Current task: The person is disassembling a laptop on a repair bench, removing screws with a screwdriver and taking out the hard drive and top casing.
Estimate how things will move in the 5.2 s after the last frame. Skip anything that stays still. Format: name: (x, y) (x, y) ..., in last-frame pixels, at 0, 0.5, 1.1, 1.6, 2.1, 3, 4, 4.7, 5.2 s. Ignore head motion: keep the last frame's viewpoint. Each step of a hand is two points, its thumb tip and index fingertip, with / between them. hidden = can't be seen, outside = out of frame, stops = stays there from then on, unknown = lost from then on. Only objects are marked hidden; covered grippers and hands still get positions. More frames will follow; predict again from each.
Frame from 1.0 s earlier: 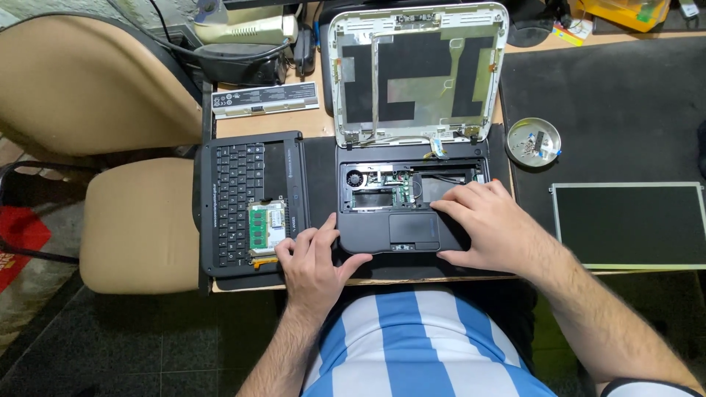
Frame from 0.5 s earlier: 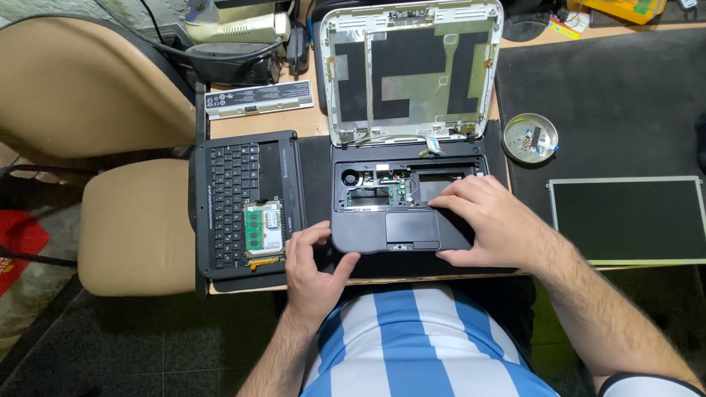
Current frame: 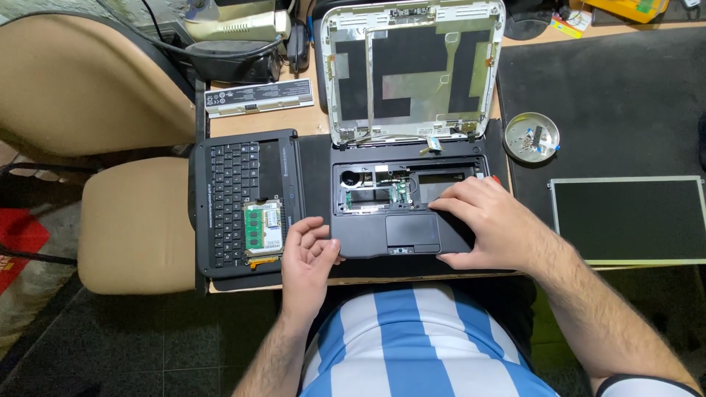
black laptop top casing with touchpad: (409, 201) (412, 203) (421, 225) (420, 219) (432, 268) (419, 207) (415, 202) (426, 199) (266, 134)
left hand: (336, 242)/(320, 221) (341, 246)/(332, 216) (348, 259)/(348, 234) (343, 262)/(351, 245) (330, 263)/(340, 245) (333, 238)/(332, 230) (333, 247)/(334, 222) (345, 244)/(353, 234) (209, 202)/(193, 178)
right hand: (442, 258)/(434, 208) (446, 259)/(439, 211) (448, 285)/(444, 232) (500, 241)/(531, 196) (508, 256)/(502, 241) (486, 232)/(494, 213) (490, 233)/(495, 221) (506, 227)/(510, 202) (364, 194)/(370, 140)

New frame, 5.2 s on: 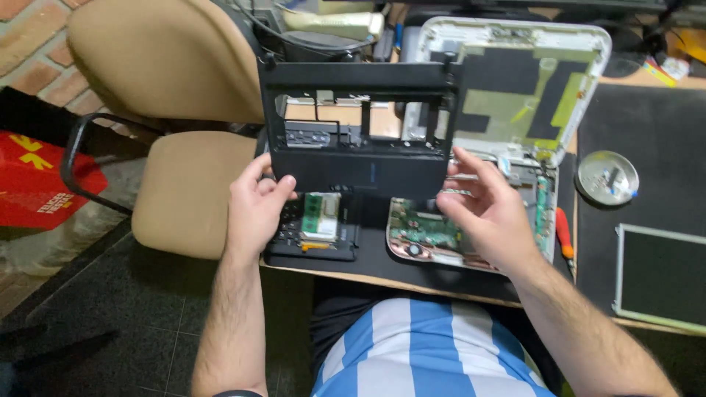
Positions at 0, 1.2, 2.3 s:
black laptop top casing with touchpad: (360, 128) (311, 55) (328, 44)
left hand: (289, 179)/(280, 155) (263, 100)/(250, 74) (385, 209)/(384, 189)
right hand: (441, 202)/(457, 152) (333, 120)/(354, 83) (471, 259)/(466, 246)

